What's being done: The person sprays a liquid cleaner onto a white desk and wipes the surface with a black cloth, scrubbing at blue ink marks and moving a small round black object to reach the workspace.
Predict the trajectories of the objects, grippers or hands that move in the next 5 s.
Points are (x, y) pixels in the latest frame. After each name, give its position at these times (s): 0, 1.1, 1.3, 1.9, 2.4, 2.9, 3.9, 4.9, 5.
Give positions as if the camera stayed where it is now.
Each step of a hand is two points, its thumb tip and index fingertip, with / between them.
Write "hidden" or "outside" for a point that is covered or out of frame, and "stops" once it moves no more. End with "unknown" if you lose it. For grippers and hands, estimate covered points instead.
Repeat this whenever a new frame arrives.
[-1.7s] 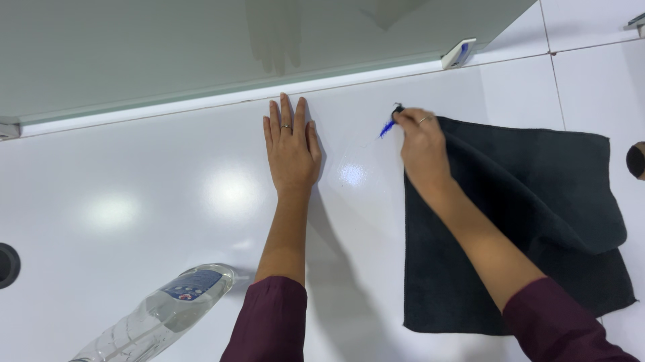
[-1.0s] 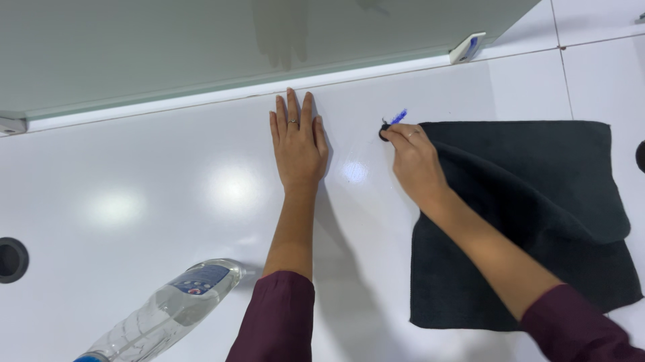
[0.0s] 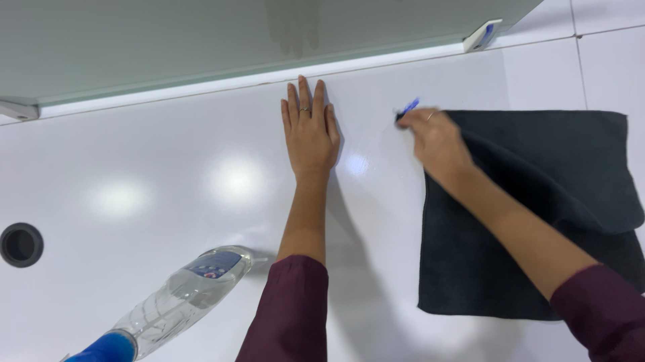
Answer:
black cloth: (526, 211) (524, 211) (521, 208) (518, 209) (520, 208) (519, 206) (515, 207) (512, 207) (507, 203)
right hand: (418, 125)/(405, 120) (412, 113)/(410, 109) (411, 121)/(397, 115) (424, 118)/(409, 108) (417, 121)/(402, 115) (421, 117)/(407, 111) (408, 116)/(396, 115) (409, 120)/(399, 117) (420, 109)/(410, 105)

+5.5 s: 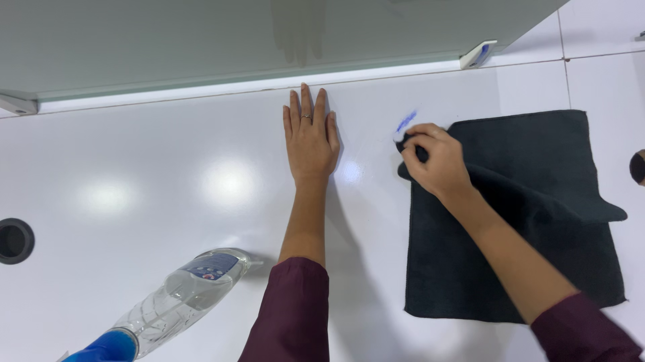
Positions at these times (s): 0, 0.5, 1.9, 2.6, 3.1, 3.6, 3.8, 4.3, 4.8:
right hand: (407, 146)/(409, 143) (417, 148)/(422, 141) (404, 140)/(393, 132) (404, 143)/(393, 135) (412, 127)/(404, 120) (409, 134)/(400, 129) (403, 139)/(393, 135) (397, 145)/(389, 142) (411, 119)/(404, 118)

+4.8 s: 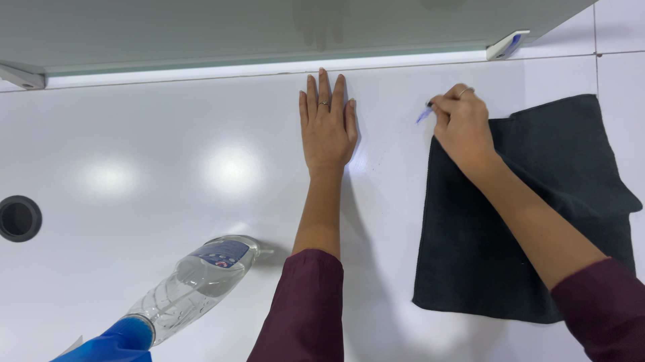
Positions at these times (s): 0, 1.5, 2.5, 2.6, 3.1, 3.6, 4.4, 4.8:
black cloth: (524, 211) (520, 210) (518, 203) (521, 201) (521, 203) (532, 200) (504, 187) (525, 187)
right hand: (436, 111)/(428, 110) (406, 144)/(395, 134) (439, 96)/(435, 88) (427, 117)/(425, 109) (424, 114)/(423, 109) (469, 141)/(466, 135) (611, 78)/(584, 81) (594, 96)/(583, 95)

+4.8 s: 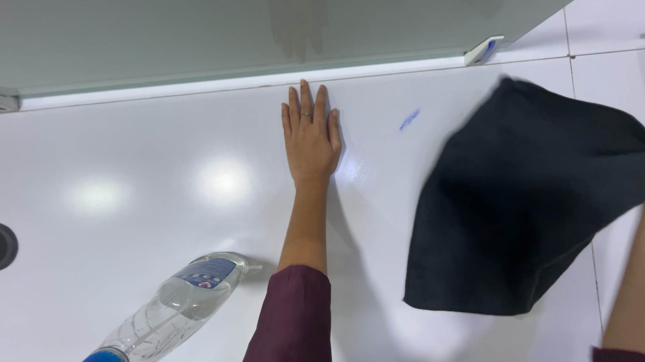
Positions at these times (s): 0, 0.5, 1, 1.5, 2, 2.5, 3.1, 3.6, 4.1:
black cloth: (509, 196) (497, 220) (497, 219) (495, 228) (494, 221) (499, 225) (498, 226) (497, 228) (493, 222)
right hand: (573, 105)/(563, 105) (416, 135)/(413, 128) (430, 117)/(425, 108) (410, 150)/(399, 140) (426, 116)/(422, 109) (434, 126)/(428, 111) (432, 118)/(429, 111) (420, 141)/(408, 130) (409, 146)/(405, 135)

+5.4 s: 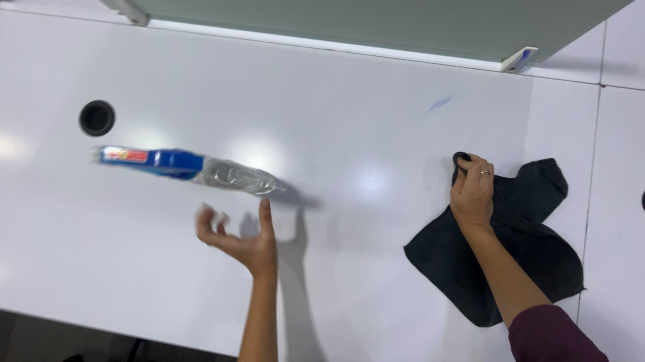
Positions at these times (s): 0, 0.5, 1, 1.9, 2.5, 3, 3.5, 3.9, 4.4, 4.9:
black cloth: (499, 241) (507, 244) (512, 251) (516, 247) (514, 249) (506, 253) (508, 250) (508, 242) (501, 222) (498, 225)
clear spray bottle with blue nozzle: (207, 172) (237, 159) (334, 157) (351, 155) (341, 111) (255, 104) (216, 106) stops
left hand: (265, 202)/(202, 209) (248, 133)/(188, 124) (381, 167)/(387, 140) (384, 173)/(391, 156) (351, 117)/(355, 74) (252, 88)/(226, 67) (331, 177)/(279, 173) (375, 97)/(376, 75) (369, 101)/(377, 74) (369, 99)/(376, 73)
right hand: (460, 167)/(461, 163) (467, 167)/(470, 160) (473, 169)/(479, 162) (474, 164)/(480, 158) (475, 165)/(477, 155) (472, 169)/(473, 159) (469, 167)/(470, 154) (454, 158)/(444, 142) (427, 143)/(415, 127) (447, 134)/(437, 118)

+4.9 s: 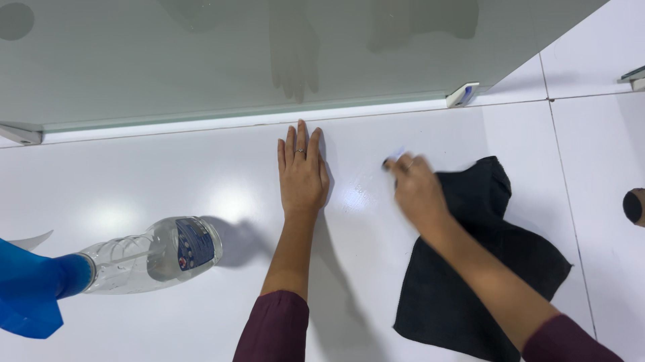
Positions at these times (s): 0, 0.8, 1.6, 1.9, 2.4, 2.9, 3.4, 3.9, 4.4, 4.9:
black cloth: (476, 261) (455, 269) (485, 276) (482, 265) (474, 260) (475, 262) (467, 252) (475, 254) stops
right hand: (401, 174)/(388, 161) (358, 230)/(338, 221) (408, 183)/(402, 174) (402, 164)/(403, 159) (395, 170)/(391, 161) (401, 160)/(399, 152) (416, 144)/(411, 137) (403, 167)/(397, 160) (405, 156)/(399, 150) (409, 163)/(399, 156)

